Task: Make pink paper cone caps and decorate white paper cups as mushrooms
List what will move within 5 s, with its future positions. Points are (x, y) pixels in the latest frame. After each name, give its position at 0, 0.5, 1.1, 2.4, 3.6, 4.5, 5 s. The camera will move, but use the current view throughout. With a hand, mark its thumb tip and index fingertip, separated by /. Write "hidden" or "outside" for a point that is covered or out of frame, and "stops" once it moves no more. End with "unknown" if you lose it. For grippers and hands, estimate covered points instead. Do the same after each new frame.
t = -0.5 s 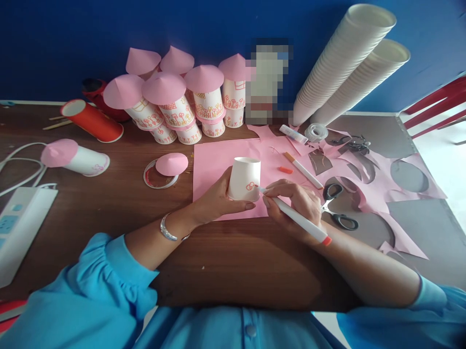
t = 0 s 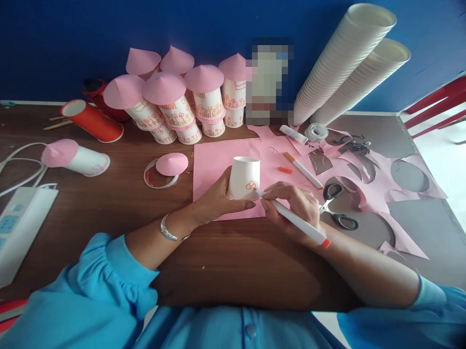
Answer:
white paper cup with red flowers: (244, 178) (245, 179) (244, 175) (238, 171) (241, 175) stops
white marker with red tip: (294, 219) (291, 220) (308, 198) hidden (294, 210) stops
left hand: (259, 204)/(250, 172) (260, 204)/(250, 173) (255, 199)/(249, 170) (252, 194)/(241, 166) (254, 199)/(244, 168) stops
right hand: (264, 197)/(265, 203) (263, 199)/(263, 203) (286, 188)/(283, 179) unknown

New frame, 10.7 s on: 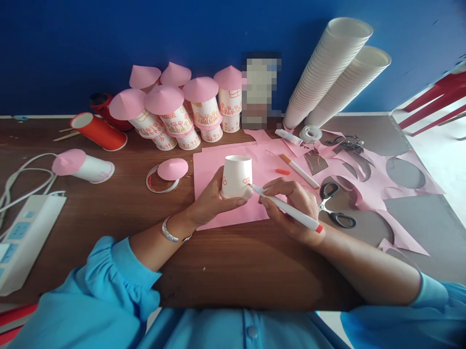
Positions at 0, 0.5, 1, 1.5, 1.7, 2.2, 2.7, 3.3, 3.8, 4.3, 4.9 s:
white marker with red tip: (287, 207) (287, 209) (286, 212) (283, 211) (283, 211) (284, 208) (292, 207) (285, 186) (279, 190) (276, 192) (290, 206)
left hand: (249, 200)/(240, 172) (250, 200)/(240, 173) (250, 202)/(240, 173) (250, 202)/(241, 172) (249, 202)/(240, 173) (249, 199)/(239, 171) (247, 201)/(240, 173) (243, 201)/(243, 170) (255, 213)/(248, 171) (256, 213)/(251, 175) (246, 200)/(242, 173)
right hand: (264, 197)/(268, 200) (265, 199)/(268, 201) (262, 200)/(264, 202) (261, 201)/(263, 202) (260, 201)/(264, 202) (262, 199)/(265, 200) (267, 198)/(271, 199) (250, 206)/(263, 173) (250, 201)/(253, 183) (249, 203)/(251, 182) (276, 209)/(262, 191)

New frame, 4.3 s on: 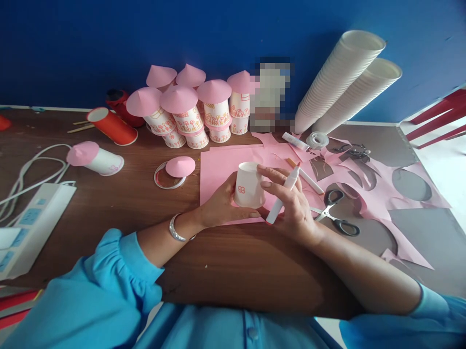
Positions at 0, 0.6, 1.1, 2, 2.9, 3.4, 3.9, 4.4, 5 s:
white paper cup with red flowers: (249, 184) (241, 175) (244, 178) stops
white marker with red tip: (283, 194) (299, 208) (290, 215) stops
left hand: (262, 214)/(258, 177) (252, 200)/(249, 174) (255, 201)/(251, 182) stops
right hand: (255, 203)/(260, 182) (284, 210)/(271, 192) (272, 207)/(274, 206) (273, 206)/(271, 204) (272, 207)/(272, 205) stops

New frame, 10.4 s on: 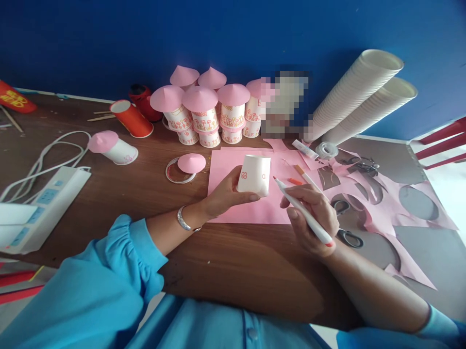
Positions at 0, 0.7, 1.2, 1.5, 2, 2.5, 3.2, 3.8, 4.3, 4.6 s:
white marker with red tip: (304, 211) (305, 219) (302, 216) (300, 214) (301, 216) (301, 214) (300, 190) (285, 192) (316, 205) (314, 218)
left hand: (262, 197)/(258, 174) (262, 197)/(260, 175) (262, 200)/(259, 176) (262, 200)/(260, 177) (264, 199)/(260, 178) (262, 198)/(261, 180) (256, 196)/(261, 180) (268, 210)/(262, 177) (250, 191)/(261, 180) (250, 189)/(260, 182)
right hand: (286, 209)/(285, 192) (285, 209)/(281, 204) (283, 207)/(279, 202) (282, 206)/(277, 201) (283, 205)/(278, 201) (284, 204)/(278, 200) (264, 207)/(283, 177) (264, 205)/(271, 180) (292, 212)/(298, 182) (296, 223)/(285, 192)

